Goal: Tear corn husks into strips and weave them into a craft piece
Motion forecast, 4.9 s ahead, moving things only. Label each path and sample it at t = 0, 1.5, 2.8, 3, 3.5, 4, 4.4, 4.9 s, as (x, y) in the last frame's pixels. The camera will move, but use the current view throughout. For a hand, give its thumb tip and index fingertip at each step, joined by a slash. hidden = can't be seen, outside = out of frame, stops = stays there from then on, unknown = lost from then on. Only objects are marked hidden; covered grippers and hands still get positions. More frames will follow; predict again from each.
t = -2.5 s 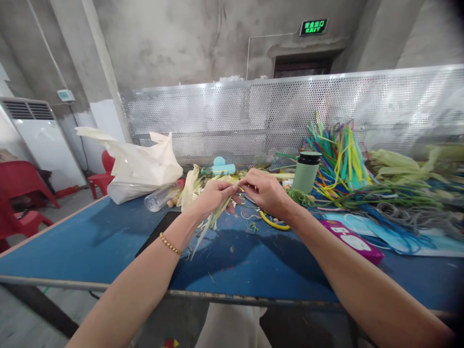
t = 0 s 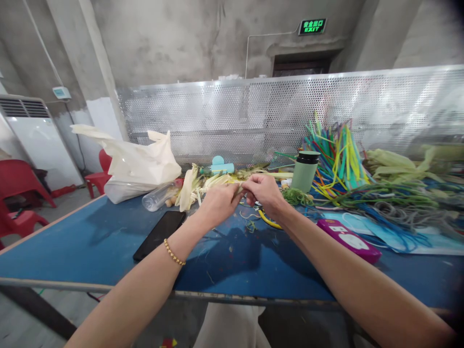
bunch of pale corn husk strips: (238, 191) (234, 191) (236, 193) (237, 188) (232, 210) (231, 208) stops
left hand: (244, 193)/(240, 196) (237, 189)/(241, 189) (236, 188)/(229, 197) (231, 188)/(225, 197) (238, 179)/(247, 199) (245, 189)/(249, 197) (244, 188)/(245, 193) (246, 191)/(244, 199)
right hand: (242, 186)/(246, 190) (251, 172)/(255, 177) (251, 173)/(254, 177) (255, 171)/(257, 175) (245, 185)/(247, 191) (248, 184)/(247, 188) (246, 184)/(241, 181) (240, 186)/(243, 191)

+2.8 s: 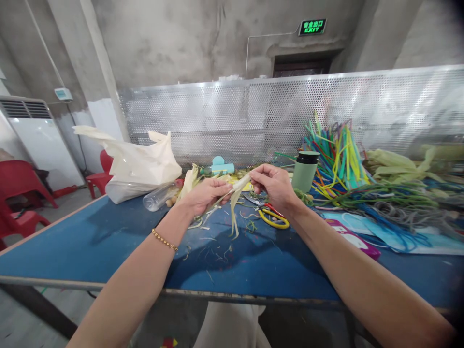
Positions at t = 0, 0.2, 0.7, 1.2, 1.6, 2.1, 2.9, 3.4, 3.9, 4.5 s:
bunch of pale corn husk strips: (236, 192) (237, 188) (231, 210) (230, 208) (229, 207) (228, 210) (230, 210) (227, 208) stops
left hand: (236, 188)/(229, 196) (231, 187)/(225, 197) (237, 179)/(247, 198) (244, 189)/(249, 197) (243, 188)/(244, 193) (245, 190)/(244, 198) (242, 189)/(249, 198) (246, 189)/(239, 194) (244, 189)/(240, 195) (239, 188)/(241, 193)
right hand: (250, 173)/(254, 177) (254, 171)/(257, 175) (245, 185)/(246, 190) (248, 184)/(246, 188) (245, 183)/(240, 181) (240, 186)/(243, 190) (242, 184)/(246, 189) (240, 184)/(242, 189) stops

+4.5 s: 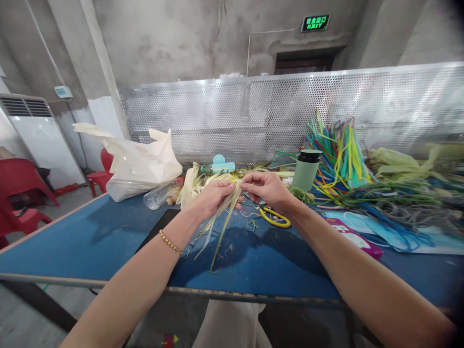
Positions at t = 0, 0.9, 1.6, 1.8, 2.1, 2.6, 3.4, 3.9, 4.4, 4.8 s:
left hand: (240, 187)/(242, 191) (242, 186)/(243, 192) (240, 186)/(238, 193) (240, 184)/(238, 192) (240, 187)/(240, 191) (239, 185)/(238, 189) (242, 189)/(235, 193) (242, 190)/(236, 195) (241, 187)/(238, 195) (239, 184)/(233, 193)
right hand: (240, 185)/(241, 187) (243, 185)/(247, 185) (243, 187)/(245, 186) (243, 187)/(242, 180) (243, 187)/(238, 176) (244, 186)/(238, 173) (243, 186)/(239, 175) (241, 185)/(243, 178) (242, 186)/(247, 186) (244, 184)/(249, 186)

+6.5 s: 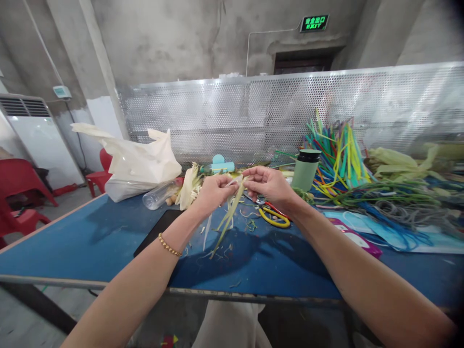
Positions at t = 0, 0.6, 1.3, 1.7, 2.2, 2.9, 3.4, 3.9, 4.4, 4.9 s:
bunch of pale corn husk strips: (233, 206) (232, 204) (234, 199) (231, 205) (232, 206) (232, 204) (231, 206) (227, 205) (224, 207) (220, 209)
left hand: (242, 186)/(234, 192) (242, 189)/(238, 194) (234, 182)/(232, 194) (241, 186)/(230, 195) (241, 188)/(235, 195) (230, 176)/(239, 183) (243, 183)/(239, 200) (244, 190)/(245, 194) (244, 190)/(244, 195) (244, 184)/(241, 196)
right hand: (242, 184)/(243, 177) (241, 183)/(246, 183) (252, 177)/(254, 177) (239, 187)/(242, 184) (238, 185)/(241, 181) (244, 186)/(246, 187) (239, 191)/(240, 191) (239, 187)/(240, 188) (239, 186)/(241, 187) (240, 182)/(239, 181)

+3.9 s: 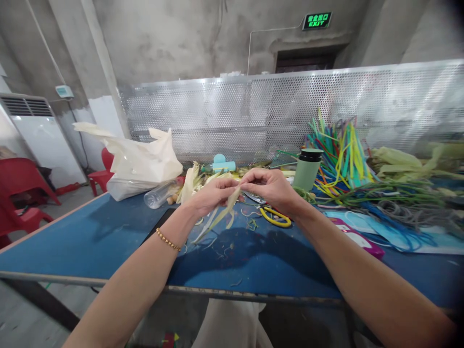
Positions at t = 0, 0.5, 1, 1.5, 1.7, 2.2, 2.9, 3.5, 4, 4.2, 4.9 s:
left hand: (245, 189)/(246, 193) (245, 189)/(245, 195) (245, 184)/(242, 196) (247, 184)/(243, 195) (246, 184)/(241, 195) (246, 182)/(242, 190) (240, 179)/(244, 184) (242, 183)/(242, 185) (239, 182)/(238, 185) (241, 185)/(240, 190) (244, 185)/(243, 189)
right hand: (240, 187)/(241, 187) (240, 185)/(242, 186) (241, 181)/(240, 180) (242, 179)/(243, 181) (242, 178)/(243, 180) (245, 178)/(244, 180) (244, 179)/(242, 181) (241, 183)/(241, 186) stops

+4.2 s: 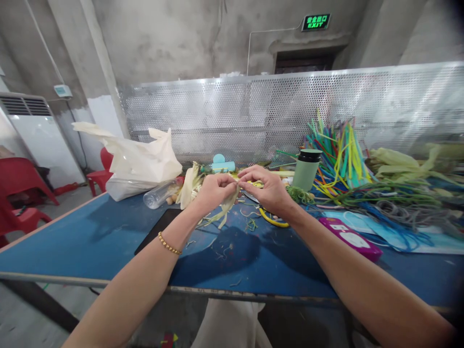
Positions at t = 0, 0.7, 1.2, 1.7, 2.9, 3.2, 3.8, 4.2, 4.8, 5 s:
bunch of pale corn husk strips: (227, 204) (228, 204) (238, 194) (249, 185) (251, 180) (242, 182) (244, 186) (248, 188) (250, 177) (253, 174)
left hand: (240, 185)/(240, 190) (244, 185)/(242, 189) (245, 189)/(246, 197) (232, 189)/(237, 187) (236, 183)/(237, 174) (247, 187)/(249, 180) (244, 182)/(239, 190) (246, 188)/(245, 197) (239, 181)/(240, 189) (241, 183)/(238, 194)
right hand: (240, 184)/(241, 186) (240, 182)/(240, 185) (253, 170)/(252, 176) (266, 159)/(265, 163) (262, 163)/(261, 168) (253, 170)/(252, 173) (263, 163)/(262, 168) (267, 161)/(266, 166) (273, 158)/(272, 164) (276, 157)/(275, 162)

